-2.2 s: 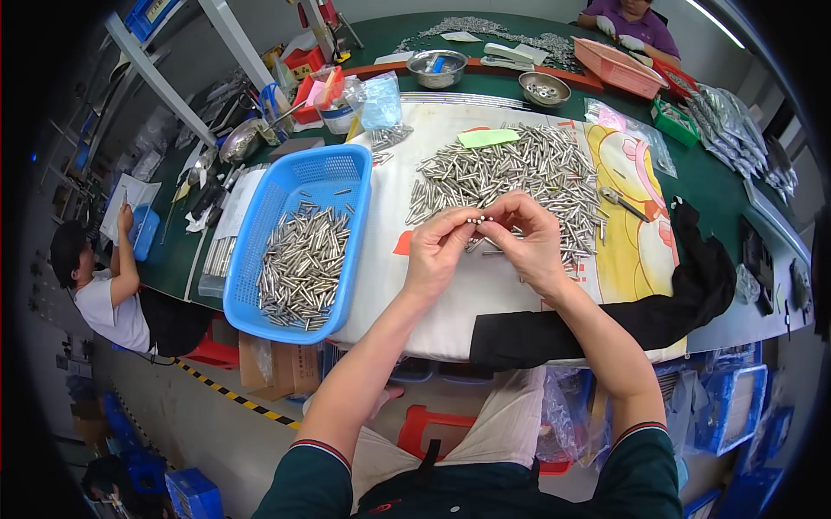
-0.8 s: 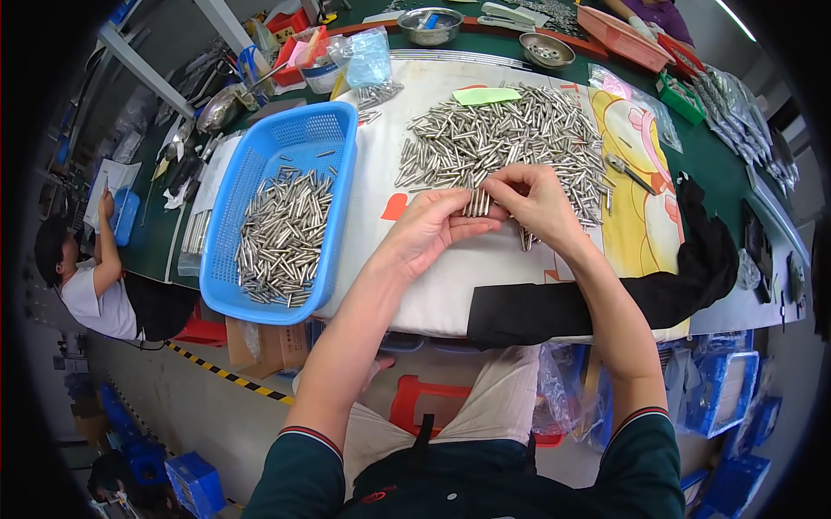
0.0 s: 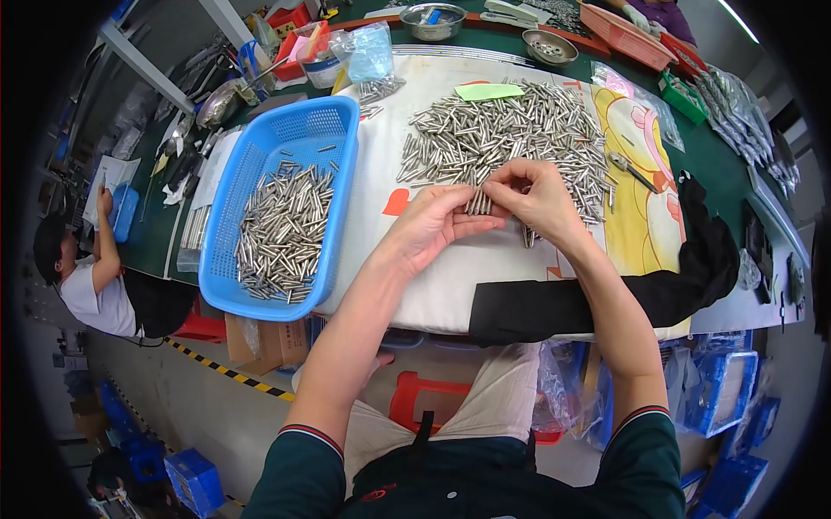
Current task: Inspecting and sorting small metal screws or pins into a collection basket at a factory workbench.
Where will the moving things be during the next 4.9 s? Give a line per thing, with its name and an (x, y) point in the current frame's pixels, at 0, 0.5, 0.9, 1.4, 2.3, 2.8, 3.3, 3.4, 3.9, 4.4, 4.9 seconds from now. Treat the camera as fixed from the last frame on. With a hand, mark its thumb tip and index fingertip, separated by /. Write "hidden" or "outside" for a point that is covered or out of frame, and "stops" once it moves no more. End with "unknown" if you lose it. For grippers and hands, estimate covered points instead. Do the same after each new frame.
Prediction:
bunch of metal pins: (479, 202) (483, 207) (478, 196) (495, 198) (491, 204) (485, 199) (488, 197) (484, 198) (494, 218) hidden hidden
left hand: (467, 185)/(484, 196) (474, 192)/(489, 201) (474, 196)/(487, 192) (485, 199)/(488, 169) (490, 211)/(502, 203) (488, 205)/(499, 198) (486, 201)/(500, 195) (486, 202)/(499, 196) (493, 221)/(502, 207) (270, 186)/(258, 166) (445, 212)/(457, 189)
right hand: (484, 188)/(487, 191) (482, 190)/(487, 193) (488, 169)/(493, 188) (487, 168)/(483, 204) (471, 185)/(499, 221) (468, 193)/(498, 223) unknown

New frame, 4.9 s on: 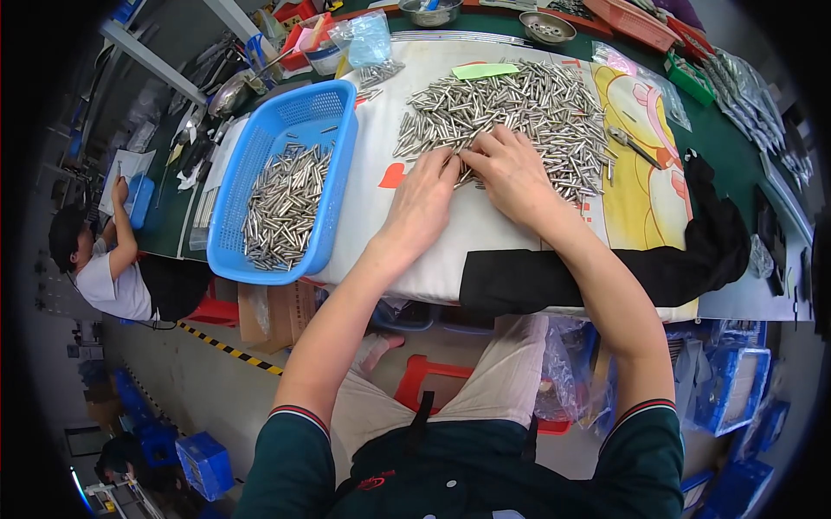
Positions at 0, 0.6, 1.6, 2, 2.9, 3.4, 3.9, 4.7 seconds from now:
bunch of metal pins: hidden (456, 199) (450, 203) (456, 205) (462, 202) (465, 193) (467, 194) (490, 115)
left hand: (439, 184)/(451, 161) (414, 212)/(416, 196) (424, 225)/(427, 211) (440, 230)/(437, 217) (439, 215)/(438, 210) (448, 219)/(448, 216) (445, 222)/(450, 215) (482, 123)/(487, 113)
right hand: (480, 173)/(465, 162) (469, 176)/(477, 167) (474, 208)/(481, 204) (482, 211)/(486, 206) (495, 200)/(494, 200) (484, 204)/(483, 202) (484, 198)/(489, 195) (498, 126)/(503, 118)

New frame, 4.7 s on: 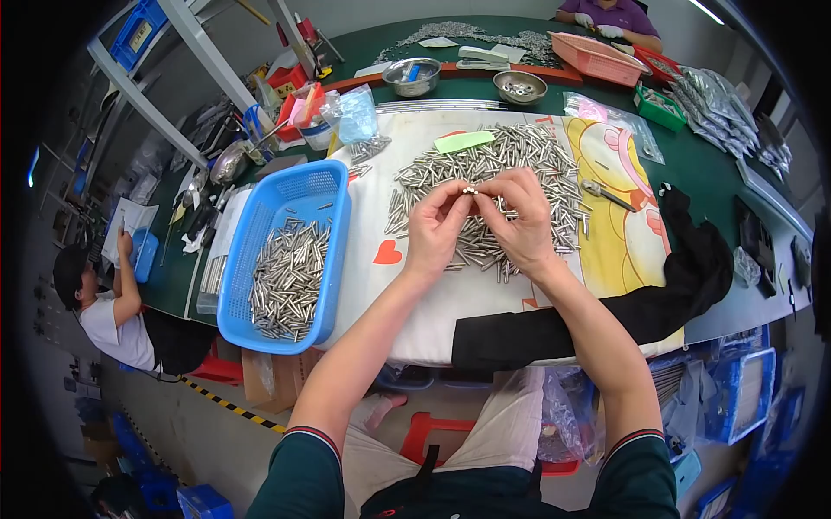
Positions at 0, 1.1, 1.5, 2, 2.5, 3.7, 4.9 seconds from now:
bunch of metal pins: (470, 191) (471, 203) (470, 199) (472, 208) (473, 215) (490, 225) (482, 226)
left hand: (464, 198)/(468, 188) (462, 206)/(470, 199) (464, 205)/(472, 198) (466, 211)/(475, 205) (472, 221)/(478, 217) (474, 226)/(475, 192) (482, 234)/(493, 227)
right hand: (478, 201)/(482, 193) (469, 210)/(480, 203) (473, 207)/(480, 202) (476, 207)/(474, 200) (473, 211)/(479, 214) (473, 202)/(479, 219) (469, 212)/(468, 224)

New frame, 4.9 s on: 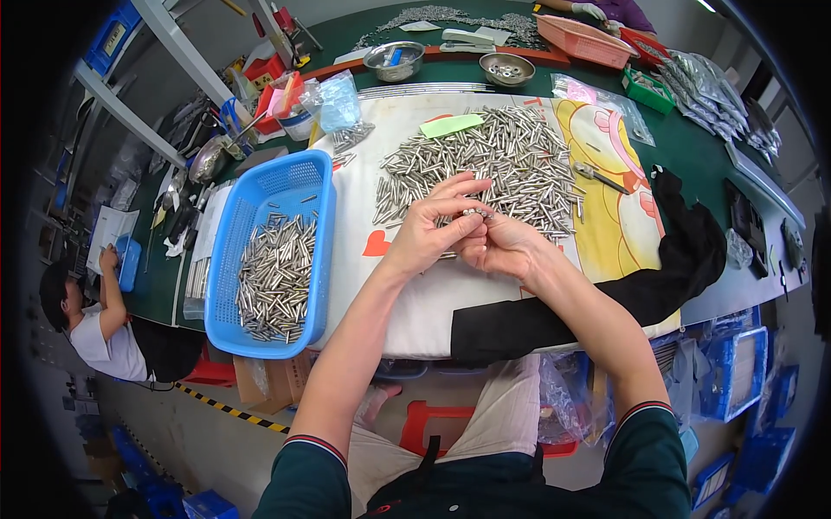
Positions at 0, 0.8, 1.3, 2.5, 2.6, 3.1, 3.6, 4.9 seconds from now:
bunch of metal pins: (474, 214) (473, 211) (474, 211) (483, 216) (485, 216) (387, 177) (374, 185) hidden
single metal pin: hidden hidden hidden hidden hidden (428, 182) (371, 172) hidden
left hand: (476, 223)/(487, 215) (474, 217)/(486, 213) (473, 216)/(485, 215) (478, 225)/(490, 212) (480, 224)/(492, 211) (375, 171)/(380, 160) (361, 170)/(362, 162) (414, 254)/(401, 249)
right hand: (460, 200)/(460, 213) (459, 200)/(466, 214) (456, 206)/(466, 213) (461, 203)/(457, 204) (464, 198)/(457, 199) (413, 140)/(417, 181) (371, 171)/(372, 169) (448, 246)/(449, 237)

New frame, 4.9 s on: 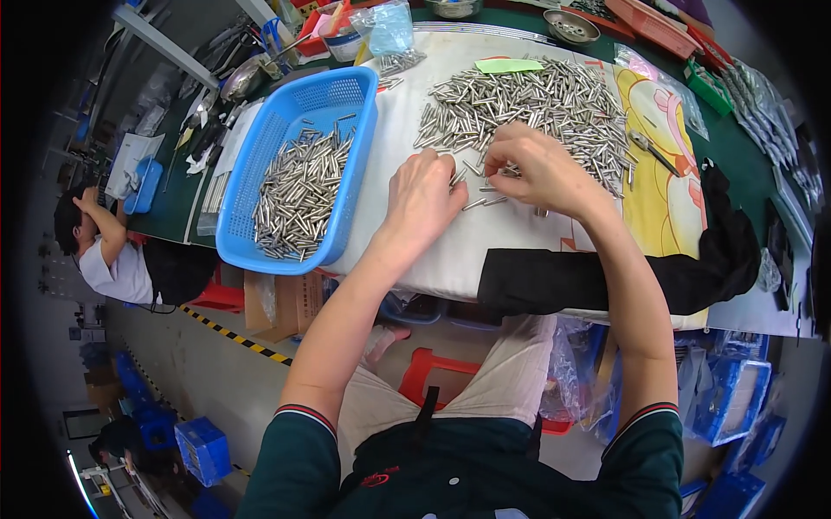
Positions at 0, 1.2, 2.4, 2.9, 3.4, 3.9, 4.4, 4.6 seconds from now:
bunch of metal pins: (473, 186) hidden (513, 112) (503, 120) stops
left hand: (456, 185)/(443, 178) (434, 188)/(435, 187) (499, 121)/(503, 111) (493, 123)/(499, 114) stops
right hand: (495, 180)/(498, 172) (482, 201)/(484, 201) (513, 120)/(517, 113) (509, 130)/(512, 117) (506, 129)/(508, 116) (508, 127)/(507, 114) (504, 127)/(510, 122) (505, 126)/(510, 126)

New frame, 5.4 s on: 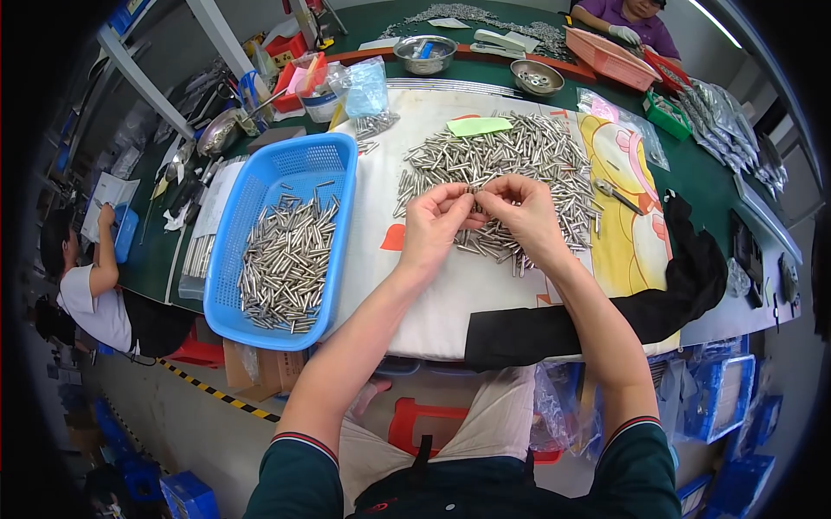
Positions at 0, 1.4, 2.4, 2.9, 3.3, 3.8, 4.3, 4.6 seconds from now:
bunch of metal pins: (474, 196) (483, 225) (484, 216) (484, 215) (487, 212) (484, 211) (482, 219) (473, 206)
left hand: (464, 195)/(470, 192) (483, 227)/(489, 209) (486, 229)/(499, 214) (487, 227)/(497, 218) (479, 217)/(492, 215) (481, 214)/(493, 213) (487, 230)/(502, 220) (473, 205)/(486, 206)
right hand: (476, 197)/(477, 198) (472, 201)/(478, 208) (463, 208)/(493, 232) (464, 204)/(492, 235) (461, 206)/(493, 239) (460, 208)/(488, 238) (455, 215)/(472, 232) (465, 197)/(483, 236)

